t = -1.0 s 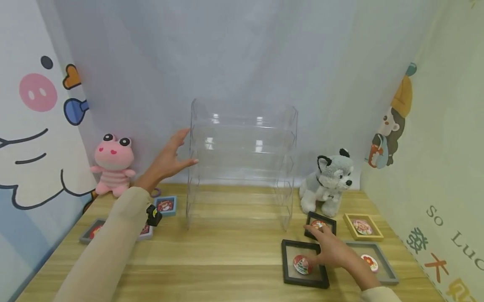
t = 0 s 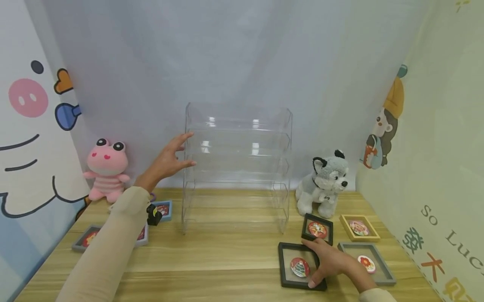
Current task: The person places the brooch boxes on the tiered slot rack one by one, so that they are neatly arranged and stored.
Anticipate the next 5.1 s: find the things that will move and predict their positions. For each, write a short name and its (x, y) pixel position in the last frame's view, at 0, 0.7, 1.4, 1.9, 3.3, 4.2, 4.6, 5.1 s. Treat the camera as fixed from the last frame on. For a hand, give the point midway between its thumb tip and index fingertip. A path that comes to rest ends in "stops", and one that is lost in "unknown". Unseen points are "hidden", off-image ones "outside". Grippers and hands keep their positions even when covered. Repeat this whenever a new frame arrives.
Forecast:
large black brooch box with Christmas tree badge: (301, 266) (300, 267) (299, 267) (297, 261) (284, 189) (263, 138) (249, 127) (235, 126)
right hand: (299, 256) (298, 256) (299, 253) (299, 244) (288, 176) (269, 130) (255, 120) (240, 119)

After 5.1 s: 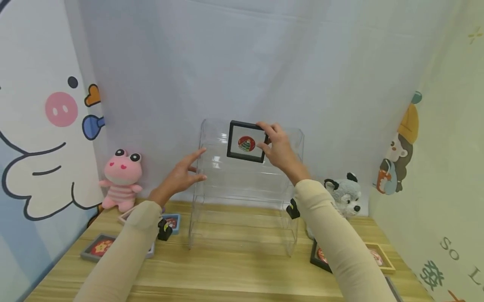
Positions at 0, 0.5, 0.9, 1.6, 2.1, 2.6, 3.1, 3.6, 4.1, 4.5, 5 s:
large black brooch box with Christmas tree badge: (247, 142) (236, 146) (231, 145) (228, 151) stops
right hand: (253, 135) (241, 138) (237, 138) (233, 144) (235, 143) (240, 141) (256, 140) (285, 151) (317, 185) (334, 212) (354, 238)

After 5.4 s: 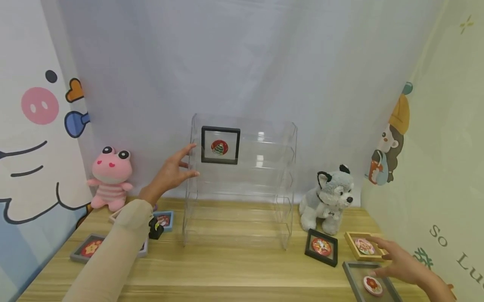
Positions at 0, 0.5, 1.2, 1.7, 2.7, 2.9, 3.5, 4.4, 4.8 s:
right hand: (357, 249) (361, 262) (362, 270) (361, 270) (365, 270) (369, 271) (375, 273) (378, 269) (367, 254)

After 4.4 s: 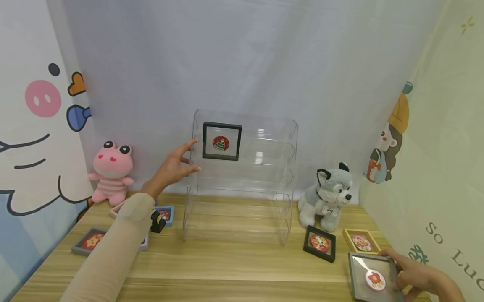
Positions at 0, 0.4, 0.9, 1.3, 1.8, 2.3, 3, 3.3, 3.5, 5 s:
gray brooch box with red flower on white badge: (375, 279) (368, 268) (349, 228) (330, 191) (304, 159) (283, 140) (273, 131) (270, 134) (268, 137) (268, 148)
right hand: (374, 265) (364, 250) (348, 211) (332, 181) (308, 152) (288, 133) (279, 123) (275, 126) (273, 128) (276, 135)

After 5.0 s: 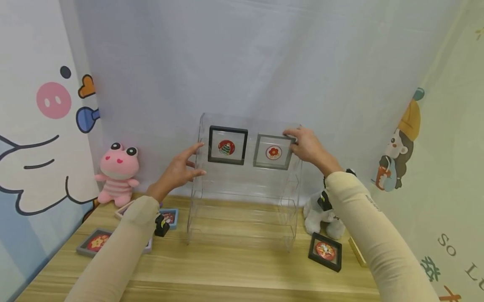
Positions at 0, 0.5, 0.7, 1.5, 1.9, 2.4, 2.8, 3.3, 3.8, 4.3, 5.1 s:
right hand: (282, 140) (290, 135) (298, 133) (349, 162) (363, 190) (349, 223) (332, 239) (323, 243) stops

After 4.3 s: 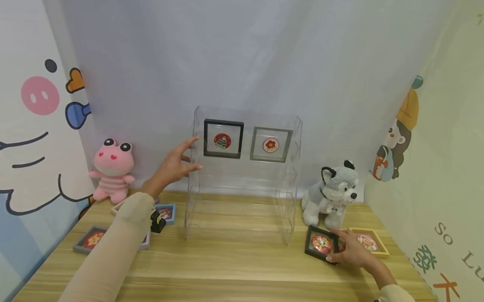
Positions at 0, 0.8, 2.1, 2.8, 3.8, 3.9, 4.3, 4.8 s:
small black brooch box with red and orange badge: (322, 244) (322, 240) (318, 233) (305, 202) (247, 164) (243, 163) (232, 164) (224, 167)
right hand: (320, 238) (320, 234) (319, 227) (307, 198) (250, 161) (247, 160) (236, 161) (229, 162)

